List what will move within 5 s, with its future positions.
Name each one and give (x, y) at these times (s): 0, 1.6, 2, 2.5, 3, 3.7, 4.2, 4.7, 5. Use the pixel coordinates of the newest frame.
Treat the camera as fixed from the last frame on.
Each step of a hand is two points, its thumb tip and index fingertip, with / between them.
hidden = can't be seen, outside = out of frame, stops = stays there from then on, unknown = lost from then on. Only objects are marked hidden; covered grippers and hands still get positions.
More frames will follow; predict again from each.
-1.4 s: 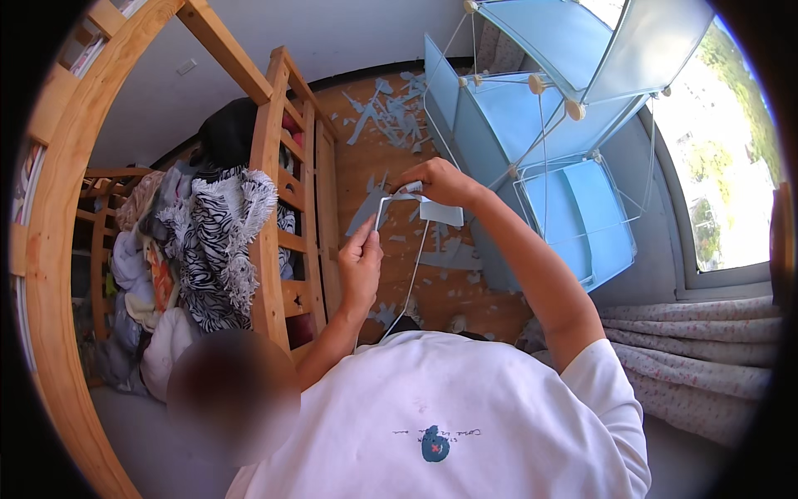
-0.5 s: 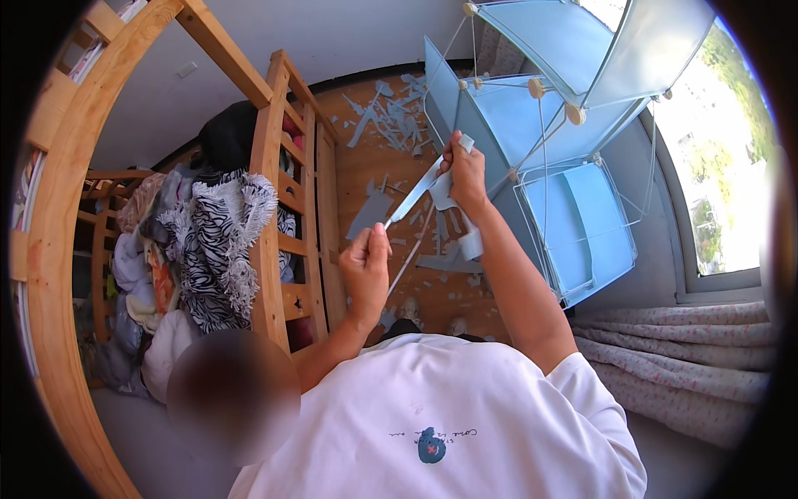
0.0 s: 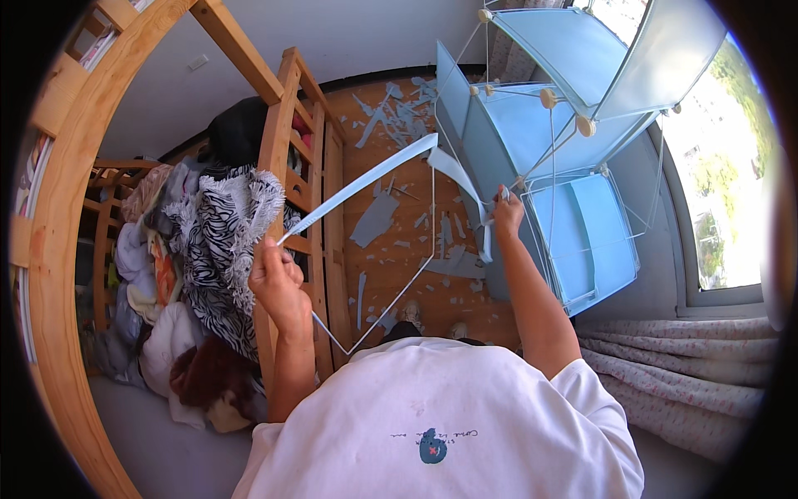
white rectangular wire frame: (368, 243) (395, 250) (409, 262) (395, 259) (372, 261) (381, 248) (412, 246) (388, 221) (400, 255)
light blue plastic strip: (471, 190) (473, 246) (446, 266) (464, 265) (466, 272) (440, 291) (429, 288) (410, 261) (411, 272)
tapered light blue plastic strip: (362, 182) (396, 224) (394, 225) (383, 231) (370, 237) (365, 207) (357, 265) (368, 215) (364, 286)
left hand: (267, 241)/(281, 265) (333, 287)/(336, 288) (390, 238)/(390, 242) (392, 229)/(390, 234) (388, 237)/(372, 215) (371, 210)/(367, 196) (350, 191)/(366, 200) (385, 209)/(380, 211) (380, 209)/(380, 215)
right hand: (500, 186)/(495, 201) (464, 176)/(464, 176) (418, 207)/(420, 205) (406, 226)/(400, 217) (394, 219)/(389, 219) (394, 202)/(397, 205) (389, 198)/(382, 187) (399, 214)/(394, 199) (396, 220)/(396, 206)

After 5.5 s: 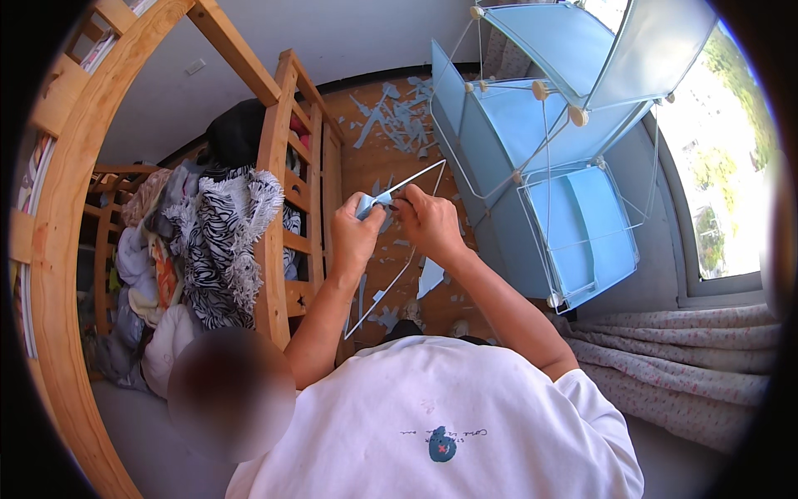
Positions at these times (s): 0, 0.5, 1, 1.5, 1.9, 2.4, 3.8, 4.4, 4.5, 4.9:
white rectangular wire frame: (393, 243) (399, 239) (396, 242) (375, 248) (384, 230) (411, 239) (385, 253) (447, 227) (453, 217) (448, 246)
light blue plastic strip: (430, 274) (431, 264) (441, 264) (451, 265) (451, 234) hidden (448, 298) stops
tapered light blue plastic strip: (363, 249) (359, 277) (356, 208) (353, 221) (344, 223) (354, 256) (320, 222) (333, 260) (363, 261) hidden
narrow light blue plastic strip: hidden hidden hidden hidden hidden hidden hidden (463, 212) (435, 189) (406, 211)
left hand: (380, 206)/(376, 212) (384, 204)/(382, 208) (367, 204)/(361, 206) (366, 214)/(363, 208) (358, 215)/(359, 215) (373, 202)/(382, 213) (292, 204)/(300, 209) (316, 221)/(316, 227) (360, 220)/(356, 225) (438, 226)/(432, 240)
right hand: (400, 203)/(406, 205) (397, 198)/(404, 201) (386, 214)/(397, 210) (405, 192)/(414, 198) (444, 179)/(452, 185) (386, 225)/(393, 205) (388, 244)/(403, 244) (476, 226)/(479, 233) (464, 232)/(467, 236) (441, 245)/(443, 243)

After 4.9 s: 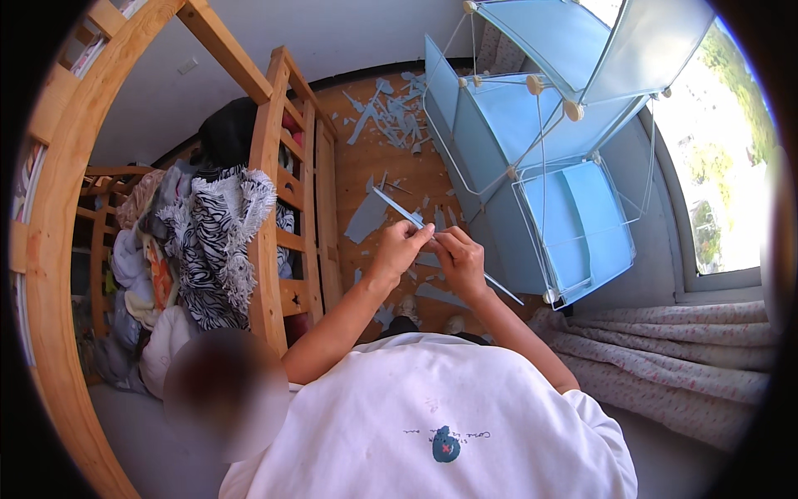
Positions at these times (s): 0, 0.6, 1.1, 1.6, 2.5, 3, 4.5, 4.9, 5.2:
white rectangular wire frame: (443, 243) (423, 262) (431, 220) (417, 220) (406, 215) (427, 203) (452, 215) (405, 247) (403, 224)
narrow light blue plastic strip: (399, 208) (395, 224) (396, 190) (374, 188) (396, 196) (386, 216) (393, 231) hidden hidden
left hand: (432, 223)/(426, 238) (420, 237)/(421, 238) (418, 224)/(424, 232) (395, 221)/(401, 219) (389, 222)/(380, 232) (387, 235)/(386, 224) (391, 239)/(382, 226) (357, 181)/(373, 193) (370, 190)/(387, 191)
right hand: (435, 243)/(437, 240) (446, 229)/(451, 240) (431, 241)/(443, 256) (447, 237)/(446, 245) (458, 235)/(460, 241) (461, 235)/(465, 240) (456, 215)/(453, 225) (437, 261)/(439, 267) (426, 281)/(426, 291)

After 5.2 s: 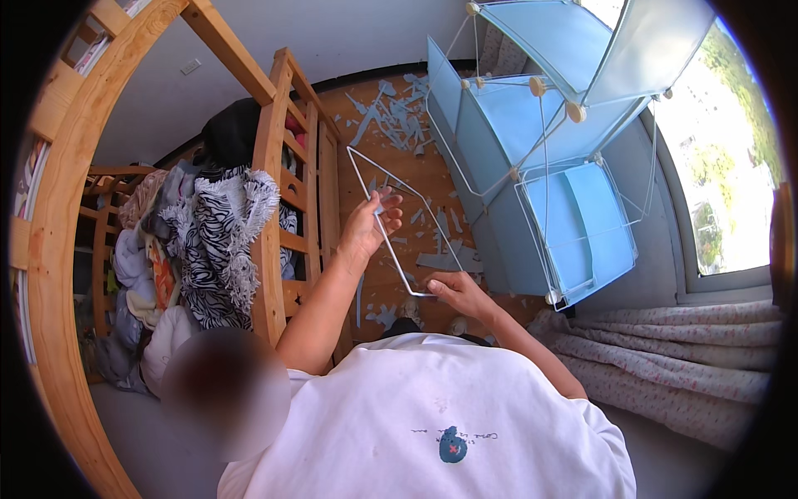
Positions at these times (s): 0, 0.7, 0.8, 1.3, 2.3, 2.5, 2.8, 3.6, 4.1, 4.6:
white rectangular wire frame: (405, 225) (389, 213) (394, 204) (407, 206) (412, 218) (412, 219) (409, 218) (406, 220) (405, 209) (391, 234)
left hand: (373, 192)/(390, 192) (395, 209)/(412, 199) (400, 213)/(414, 206) (430, 231)/(433, 223) (439, 242)/(438, 227) (438, 242)/(439, 232) (436, 243)/(439, 242) (429, 240)/(426, 238) (419, 235)/(424, 236) (420, 239)/(422, 243)
right hand: (428, 282)/(429, 292) (427, 257)/(420, 264) (433, 254)/(427, 264) (444, 245)/(439, 257) (445, 233)/(444, 247) (445, 237)/(444, 245) (445, 238)/(445, 246) (441, 238)/(441, 255) (439, 245)/(440, 258) (435, 241)/(435, 239)

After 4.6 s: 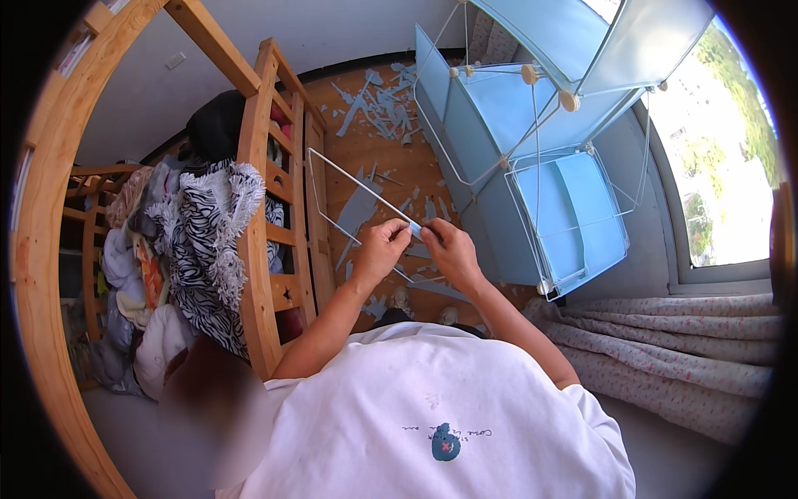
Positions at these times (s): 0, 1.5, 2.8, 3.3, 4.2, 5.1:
white rectangular wire frame: (380, 225) (385, 206) (340, 166) (416, 189) (392, 216) (400, 217)
left hand: (410, 229)/(413, 233) (435, 256)/(438, 259) (436, 248)/(443, 251) (432, 234)/(440, 235) (419, 232)/(426, 230) (428, 232)/(429, 231)
right hand: (426, 231)/(425, 229) (401, 216)/(394, 226) (425, 201)/(412, 209) (434, 200)/(424, 202) (427, 224)/(423, 216) (435, 228)/(439, 228)

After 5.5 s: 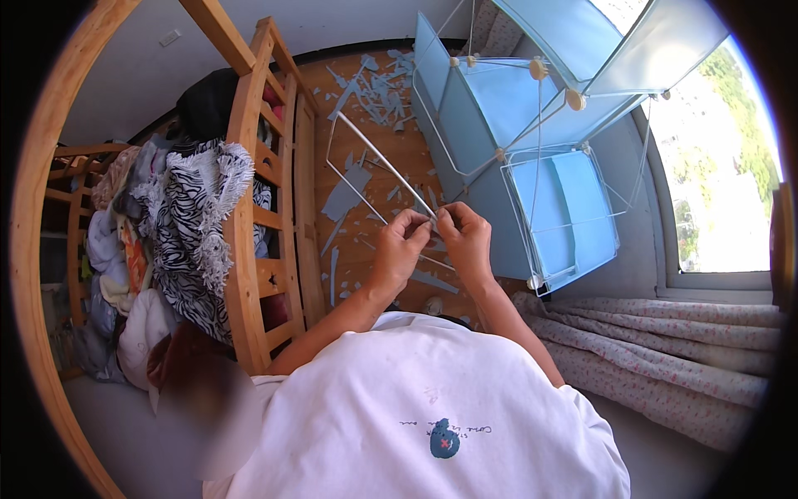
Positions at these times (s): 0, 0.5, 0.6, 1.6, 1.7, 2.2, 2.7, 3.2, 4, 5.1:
white rectangular wire frame: (394, 202) (401, 197) (405, 195) (418, 191) (406, 171) (391, 186) (384, 190) (371, 203) (370, 207) (398, 223)
left hand: (429, 224)/(431, 223) (420, 198)/(422, 196) (424, 201)/(427, 198) (413, 213)/(421, 211) (401, 201)/(411, 198) (390, 189)/(402, 184) (389, 187)/(396, 181) (398, 219)/(401, 219) (403, 220)/(405, 216) (413, 230)/(415, 230)
right hand: (441, 213)/(441, 216) (433, 212)/(430, 214) (432, 213)/(426, 217) (420, 209)/(412, 215) (420, 208)/(414, 213) (394, 228)/(382, 219) (396, 225)/(389, 226) (411, 219)/(410, 218) (415, 222)/(421, 216) (425, 221)/(428, 222)

